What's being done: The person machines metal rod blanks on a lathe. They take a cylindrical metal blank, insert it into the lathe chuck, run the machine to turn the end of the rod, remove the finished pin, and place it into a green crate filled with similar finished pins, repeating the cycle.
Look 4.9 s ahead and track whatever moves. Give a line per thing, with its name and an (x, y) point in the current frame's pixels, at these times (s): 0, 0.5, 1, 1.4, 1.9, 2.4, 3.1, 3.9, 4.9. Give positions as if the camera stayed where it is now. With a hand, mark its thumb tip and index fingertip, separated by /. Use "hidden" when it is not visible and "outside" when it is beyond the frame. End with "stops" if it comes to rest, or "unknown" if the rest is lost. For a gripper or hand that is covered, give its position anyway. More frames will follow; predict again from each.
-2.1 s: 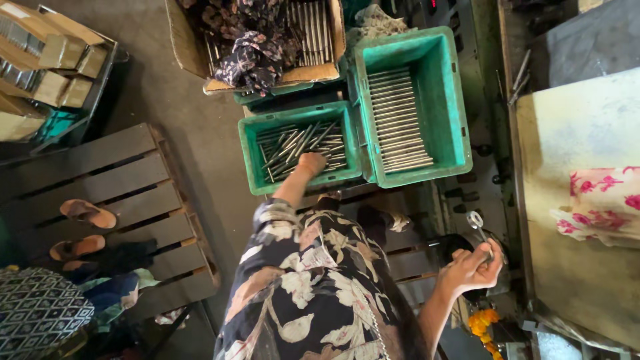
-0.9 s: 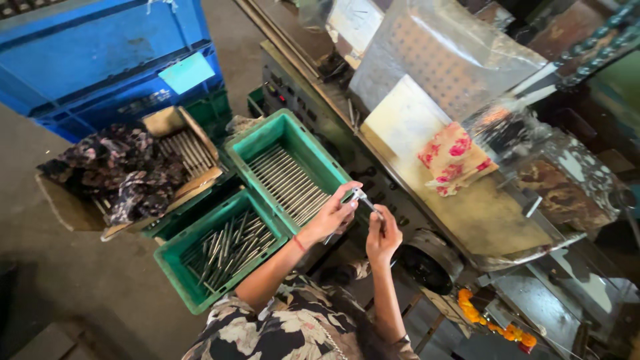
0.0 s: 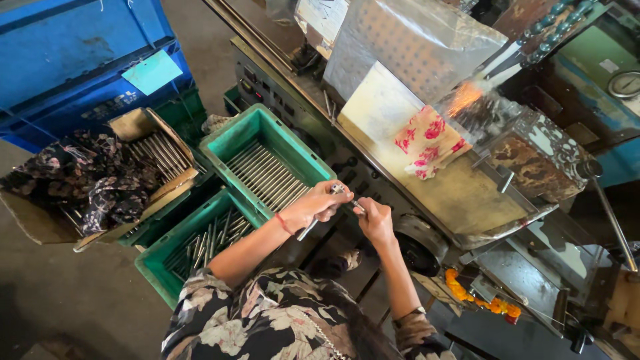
ring-shaped steel lathe dog with stem: (340, 191) (352, 199) (354, 183) (356, 186) (305, 183) (285, 172) (361, 140) hidden (580, 15)
steel rod: (314, 222) (319, 219) (325, 215) (322, 217) (288, 214) (280, 203) (345, 162) (597, 48) (588, 29)
long steel tailstock lever: (613, 220) (613, 220) (613, 220) (613, 220) (613, 220) (613, 220) (613, 220) outside outside
left hand: (351, 194)/(345, 195) (366, 208)/(358, 202) (361, 188)/(357, 188) (365, 187)/(356, 190) (308, 171)/(303, 180) (283, 156)/(278, 168) (357, 133)/(356, 136) (609, 19)/(596, 18) (597, 18)/(589, 17)
right hand: (357, 203)/(360, 199) (369, 218)/(371, 210) (363, 216)/(359, 224) (372, 203)/(367, 225) (341, 209)/(351, 220) (361, 219)/(354, 232) (509, 156)/(499, 167) outside outside

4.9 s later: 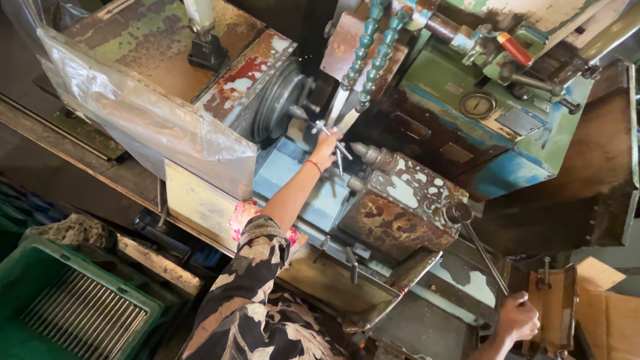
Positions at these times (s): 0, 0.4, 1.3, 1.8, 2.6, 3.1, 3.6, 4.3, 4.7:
ring-shaped steel lathe dog with stem: (321, 128) (317, 126) (281, 128) (228, 168) hidden hidden hidden hidden hidden
ring-shaped steel lathe dog with stem: (307, 120) (309, 131) (271, 139) (249, 185) outside outside outside outside outside
steel rod: (337, 145) (339, 147) (306, 139) (256, 181) hidden hidden hidden hidden hidden
steel rod: (337, 159) (333, 148) (295, 142) (249, 198) outside outside outside hidden hidden
long steel tailstock lever: (487, 259) (485, 267) (479, 274) (475, 287) stops
left hand: (346, 126)/(340, 123) (347, 131)/(332, 122) (303, 121)/(292, 122) (269, 199)/(261, 208) outside outside outside outside outside
right hand: (527, 287)/(517, 299) (522, 299)/(517, 306) (503, 311)/(500, 325) outside outside outside outside outside outside

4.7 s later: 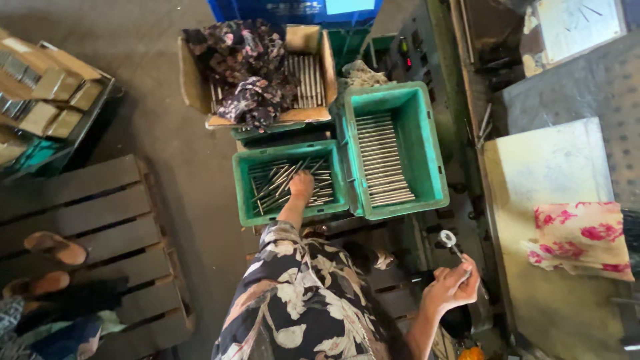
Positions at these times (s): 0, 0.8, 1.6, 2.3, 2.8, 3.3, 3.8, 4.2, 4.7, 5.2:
ring-shaped steel lathe dog with stem: (450, 242) (432, 244) (429, 249) (425, 246) (431, 272) (449, 281) (450, 277) (441, 266) (406, 163) outside
steel rod: hidden (326, 197) (396, 261) (383, 260) (389, 270) (395, 282) (394, 290) (398, 283) (386, 193) (623, 263)
left hand: (310, 169)/(306, 164) (308, 189)/(306, 183) (424, 259)/(433, 239) (439, 268)/(433, 258) (449, 294)/(444, 281) (457, 295)/(453, 289) (464, 295)/(454, 288) (454, 278)/(447, 274) (410, 155)/(398, 164) outside
right hand: (468, 264)/(462, 257) (448, 264)/(446, 257) (440, 274)/(441, 264) (436, 275)/(436, 272) (438, 301)/(447, 294) (429, 322)/(420, 312) (449, 307)/(424, 309) (435, 293)/(424, 301) (492, 307)/(480, 310) outside

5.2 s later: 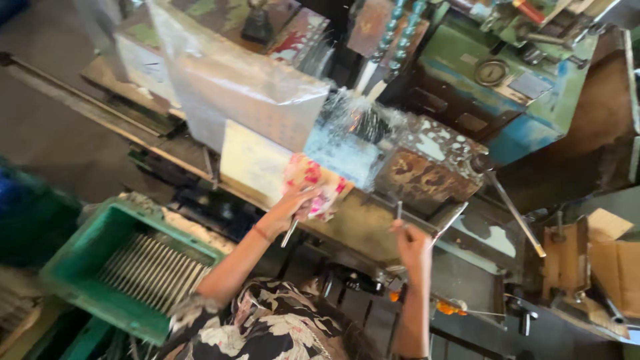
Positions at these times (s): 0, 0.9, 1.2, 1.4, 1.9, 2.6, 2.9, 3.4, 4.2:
ring-shaped steel lathe dog with stem: hidden hidden hidden hidden (368, 68) (384, 66) (377, 73) (356, 76) (366, 61)
ring-shaped steel lathe dog with stem: (304, 205) hidden hidden hidden hidden (391, 66) (383, 73) (364, 73) (365, 57)
steel rod: hidden hidden hidden hidden (385, 75) (397, 81) (390, 86) (372, 83) (372, 68)
steel rod: (291, 229) (393, 104) (390, 105) (389, 105) (387, 101) (403, 83) (396, 89) (380, 84) (386, 80)
long steel tailstock lever: (517, 214) (514, 195) (514, 194) (514, 193) (514, 193) (510, 190) (510, 188) (505, 191) (510, 195)
left hand: (317, 190)/(314, 189) (393, 68)/(384, 72) (391, 68)/(383, 68) (390, 67)/(384, 71) (391, 69)/(382, 66) (406, 71)/(395, 62) (398, 74)/(386, 67) (381, 73)/(364, 66) (382, 56)/(375, 57)
right hand: (397, 225)/(395, 230) (557, 186)/(549, 202) (556, 186)/(549, 201) (557, 186)/(543, 205) (553, 188)/(542, 206) (551, 191)/(539, 206) (548, 192)/(539, 205) (533, 197)/(527, 216) (489, 258)/(483, 264)

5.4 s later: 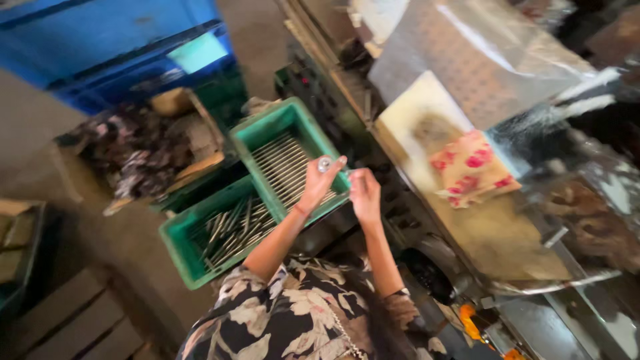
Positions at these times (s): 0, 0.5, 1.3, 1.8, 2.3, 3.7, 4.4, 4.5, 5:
ring-shaped steel lathe dog with stem: (327, 165) (288, 173) (344, 155) (361, 207) (340, 217) (305, 221) (309, 241) (310, 242) (321, 239)
steel rod: (324, 165) (306, 169) (291, 173) (283, 175) stops
steel rod: hidden hidden hidden hidden hidden (269, 251) (267, 264) (267, 266) (281, 270)
left hand: (342, 160)/(335, 174) (301, 161)/(289, 178) (317, 188)/(309, 190) (234, 206)/(231, 206) (220, 195)/(215, 202) (312, 231)/(308, 229) (317, 254)/(314, 246) (316, 255)/(314, 251) (329, 246)/(321, 245)
right hand: (357, 174)/(352, 181) (317, 171)/(308, 171) (358, 173)/(360, 167) (373, 220)/(377, 219) (351, 231)/(354, 226) (322, 240)/(326, 239) (321, 272)/(325, 263) (310, 279)/(308, 277) (331, 264)/(324, 276)

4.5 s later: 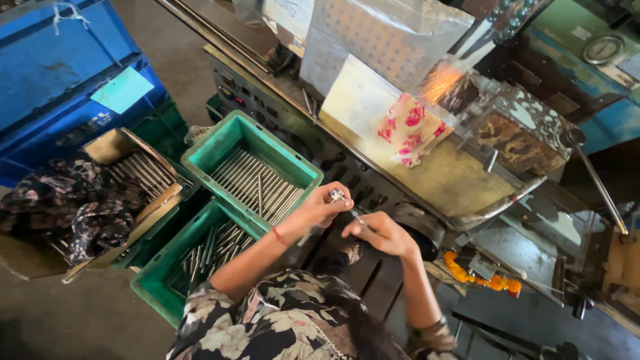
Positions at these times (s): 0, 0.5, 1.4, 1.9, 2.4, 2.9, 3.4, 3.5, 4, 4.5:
ring-shaped steel lathe dog with stem: (340, 198) (347, 193) (233, 195) (338, 144) (489, 78) hidden hidden hidden hidden (502, 34)
steel rod: (309, 232) (324, 230) (242, 226) (330, 179) (468, 102) (514, 62) (511, 57) (511, 57) (509, 49) (503, 47)
long steel tailstock lever: (601, 189) (601, 189) (601, 189) (601, 189) (601, 189) (597, 168) stops
left hand: (351, 204)/(347, 203) (360, 191)/(352, 195) (228, 185)/(235, 195) (332, 137)/(333, 147) (490, 70)/(483, 79) (526, 26)/(510, 31) (519, 17)/(513, 25) (517, 19)/(512, 26) (517, 11)/(513, 16) (512, 13)/(500, 11)
right hand: (354, 226)/(348, 230) (364, 212)/(359, 228) (364, 237)/(362, 250) (414, 180)/(409, 188) (582, 146)/(574, 152) outside outside outside stops

